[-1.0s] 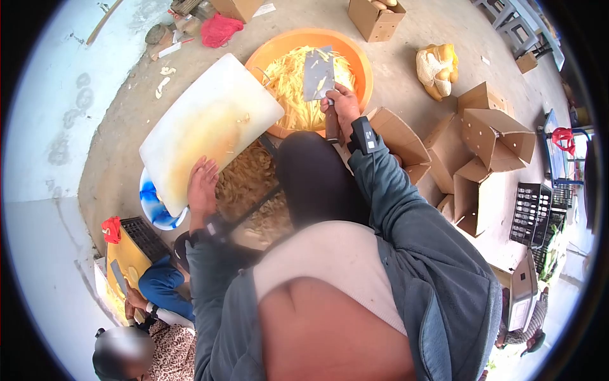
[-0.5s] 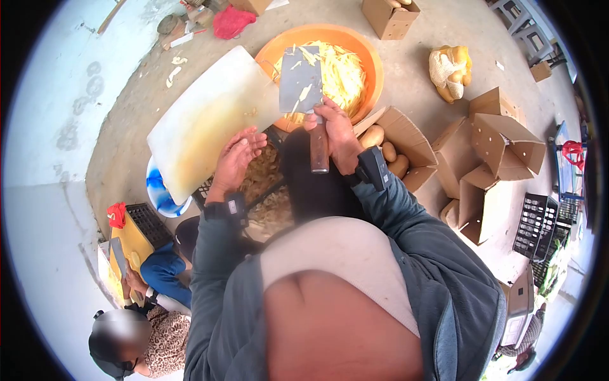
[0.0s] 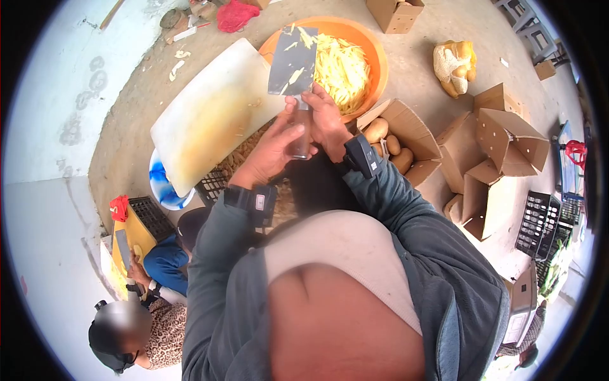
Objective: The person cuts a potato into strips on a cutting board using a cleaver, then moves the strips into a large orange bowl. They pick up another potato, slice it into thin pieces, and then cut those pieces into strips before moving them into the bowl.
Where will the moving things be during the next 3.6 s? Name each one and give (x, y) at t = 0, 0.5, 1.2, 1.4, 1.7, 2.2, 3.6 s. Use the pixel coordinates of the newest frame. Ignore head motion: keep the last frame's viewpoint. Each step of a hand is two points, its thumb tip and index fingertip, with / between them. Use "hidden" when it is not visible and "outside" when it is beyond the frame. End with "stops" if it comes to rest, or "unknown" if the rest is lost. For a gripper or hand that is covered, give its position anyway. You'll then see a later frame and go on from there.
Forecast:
left hand: (301, 127)/(305, 111) (301, 124)/(303, 118) (305, 128)/(306, 123) (305, 127)/(307, 121) (304, 127)/(303, 127) (304, 128)/(305, 119) (302, 126)/(304, 120)
right hand: (302, 93)/(298, 82) (320, 87)/(317, 75) (332, 55)/(330, 51) (342, 51)/(336, 41) (323, 58)/(325, 48) (315, 51)/(318, 42) (313, 67)/(318, 65)

